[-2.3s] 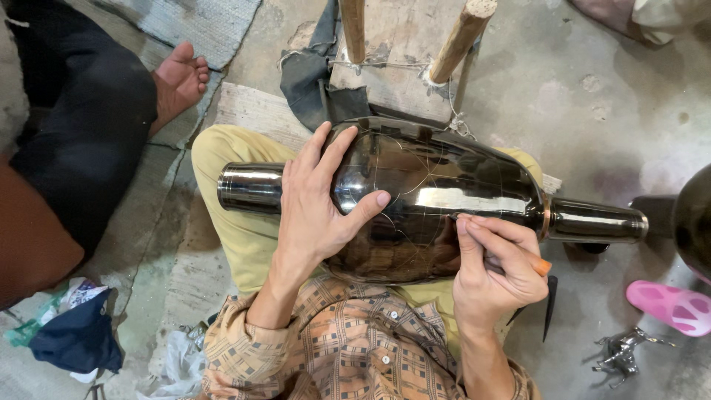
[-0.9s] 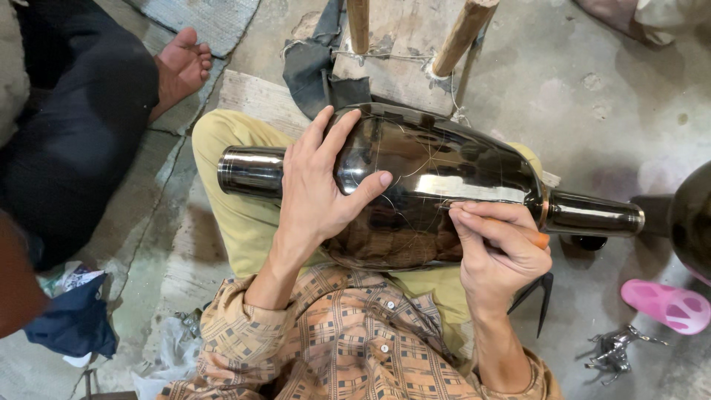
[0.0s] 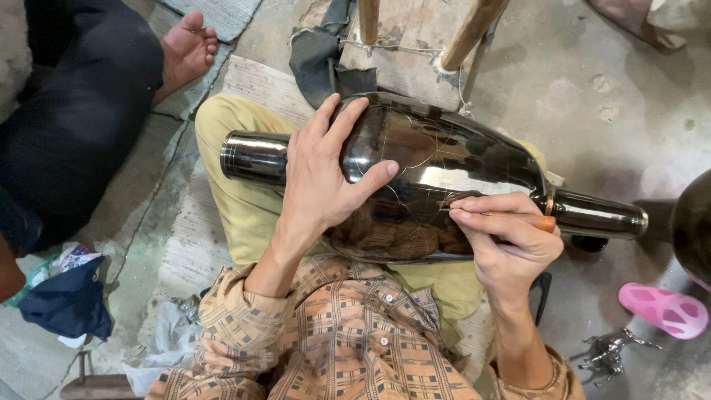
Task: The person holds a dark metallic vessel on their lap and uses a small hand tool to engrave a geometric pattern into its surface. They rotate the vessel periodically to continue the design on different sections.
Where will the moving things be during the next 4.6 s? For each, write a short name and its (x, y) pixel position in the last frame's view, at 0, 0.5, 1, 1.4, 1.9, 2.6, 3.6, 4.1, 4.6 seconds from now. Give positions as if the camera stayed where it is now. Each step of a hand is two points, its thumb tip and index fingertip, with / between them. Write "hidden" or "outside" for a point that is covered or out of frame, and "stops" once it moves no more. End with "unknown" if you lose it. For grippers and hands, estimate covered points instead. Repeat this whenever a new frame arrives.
dark metallic vase: (429, 180) (424, 178) (420, 177) (419, 176) (418, 177) (416, 177) (415, 176) (429, 178) (435, 179)
orange-handled engraving tool: (500, 217) (498, 212) (495, 210) (495, 208) (494, 209) (495, 212) (495, 211) (663, 224) (646, 235)
left hand: (394, 169)/(358, 99) (395, 169)/(357, 100) (394, 168)/(356, 100) (393, 167)/(357, 99) (392, 168)/(356, 99) (393, 171)/(356, 100) (392, 171)/(355, 100) (394, 182)/(362, 100) (340, 169)/(317, 120)
right hand: (454, 211)/(461, 213) (453, 212)/(459, 213) (452, 214)/(458, 214) (454, 214)/(457, 213) (455, 215)/(457, 214) (457, 231)/(458, 230) (459, 230)/(458, 231) (621, 193)/(631, 192) (620, 215)/(620, 219)

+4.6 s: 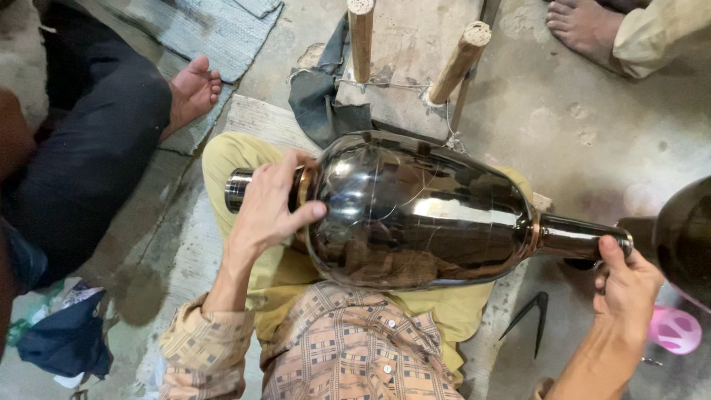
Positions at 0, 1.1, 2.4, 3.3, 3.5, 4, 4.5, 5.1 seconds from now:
dark metallic vase: (422, 211) (420, 210) (414, 207) stops
orange-handled engraving tool: (633, 260) (565, 262) (493, 236) (492, 237) (493, 238) (492, 239) (489, 240) (481, 235)
left hand: (328, 207)/(308, 162) (366, 218)/(344, 142) (362, 212)/(340, 139) (362, 211)/(340, 138) stops
right hand: (606, 240)/(607, 244) (529, 246)/(555, 235) (447, 220)/(460, 216) (449, 219)/(461, 217) (451, 218)/(462, 219) (448, 218)/(458, 218) (444, 220)/(455, 220) (436, 223)/(445, 222)

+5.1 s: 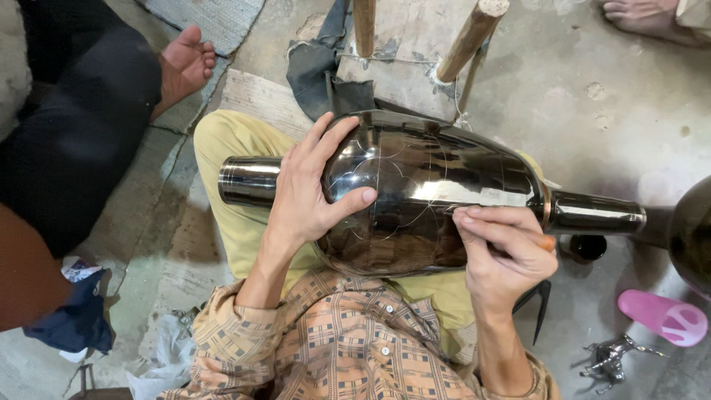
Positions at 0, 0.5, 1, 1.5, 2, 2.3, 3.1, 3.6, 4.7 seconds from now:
orange-handled engraving tool: (507, 228) (502, 226) (499, 227) (499, 229) (496, 228) (496, 228) (496, 231) (497, 231) (614, 222)
right hand: (456, 213)/(468, 213) (456, 218)/(465, 221) (454, 219)/(462, 221) (453, 223)/(460, 227) (450, 227)/(459, 229) (451, 232)/(459, 233) (454, 239)/(458, 239) (454, 241)/(459, 244) (572, 218)/(581, 215)

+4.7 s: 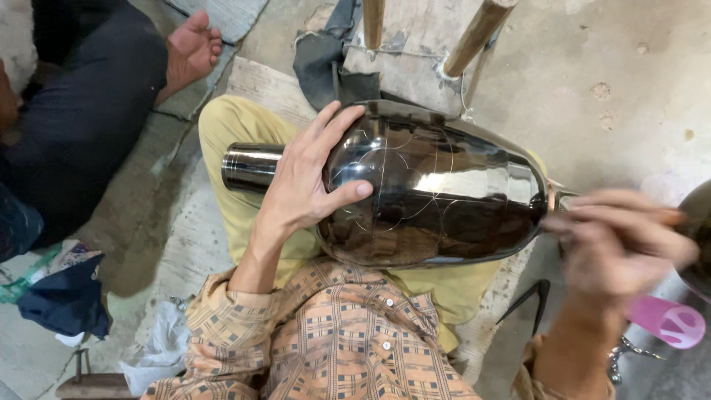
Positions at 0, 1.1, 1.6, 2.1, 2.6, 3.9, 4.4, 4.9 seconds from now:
orange-handled engraving tool: (617, 220) (631, 227) (677, 249) (517, 200) (512, 198) (512, 194) (513, 200) (514, 201)
left hand: (373, 190)/(355, 109) (384, 227)/(382, 136) (386, 213)/(382, 125) (381, 210)/(377, 123) stops
right hand: (575, 215)/(584, 212) (608, 218)/(607, 221) (636, 229)/(679, 211) (476, 193)/(487, 183) (469, 189)/(490, 172) (470, 185)/(489, 175) (471, 186)/(489, 179) (466, 186)/(480, 184)

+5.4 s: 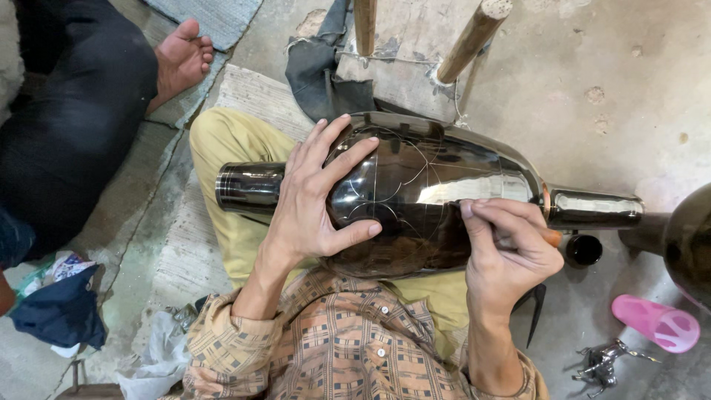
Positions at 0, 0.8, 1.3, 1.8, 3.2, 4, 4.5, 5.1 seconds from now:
orange-handled engraving tool: (511, 222) (509, 223) (507, 218) (504, 217) (496, 213) stops
right hand: (464, 206)/(476, 206) (459, 207)/(471, 209) (456, 205)/(466, 209) (453, 206)/(461, 208) (449, 218)/(456, 220) (450, 223)/(456, 227) (454, 227)/(456, 233) (452, 227)/(455, 233)

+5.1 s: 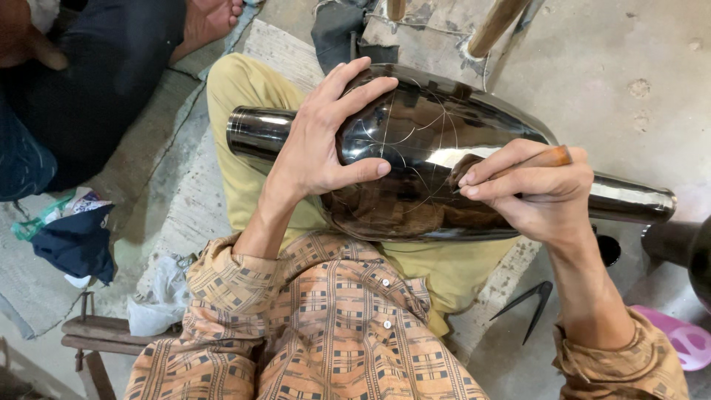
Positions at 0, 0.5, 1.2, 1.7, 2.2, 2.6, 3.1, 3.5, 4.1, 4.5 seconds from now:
dark metallic vase: (444, 154) (445, 152) (456, 149) (446, 165) (445, 169) (451, 161) (451, 161) (454, 154) stops
orange-handled engraving tool: (515, 170) (516, 172) (699, 202) (669, 208) (684, 221) (678, 214) (684, 229) (703, 251) (527, 190) (525, 193)
left hand: (388, 172)/(386, 82) (389, 172)/(387, 81) (394, 176)/(392, 80) (301, 83)/(260, 65) (278, 96)/(253, 104) (369, 142)/(339, 72) (395, 131)/(363, 59) (396, 126)/(364, 60) stops
right hand: (468, 186)/(471, 190) (472, 189)/(473, 195) (660, 161)/(668, 162) (640, 194)/(636, 201) (656, 208)/(657, 204) (652, 196)/(650, 195) (658, 204)/(652, 208) (681, 215)/(707, 210) (480, 174)/(498, 163) (482, 172)/(503, 164)

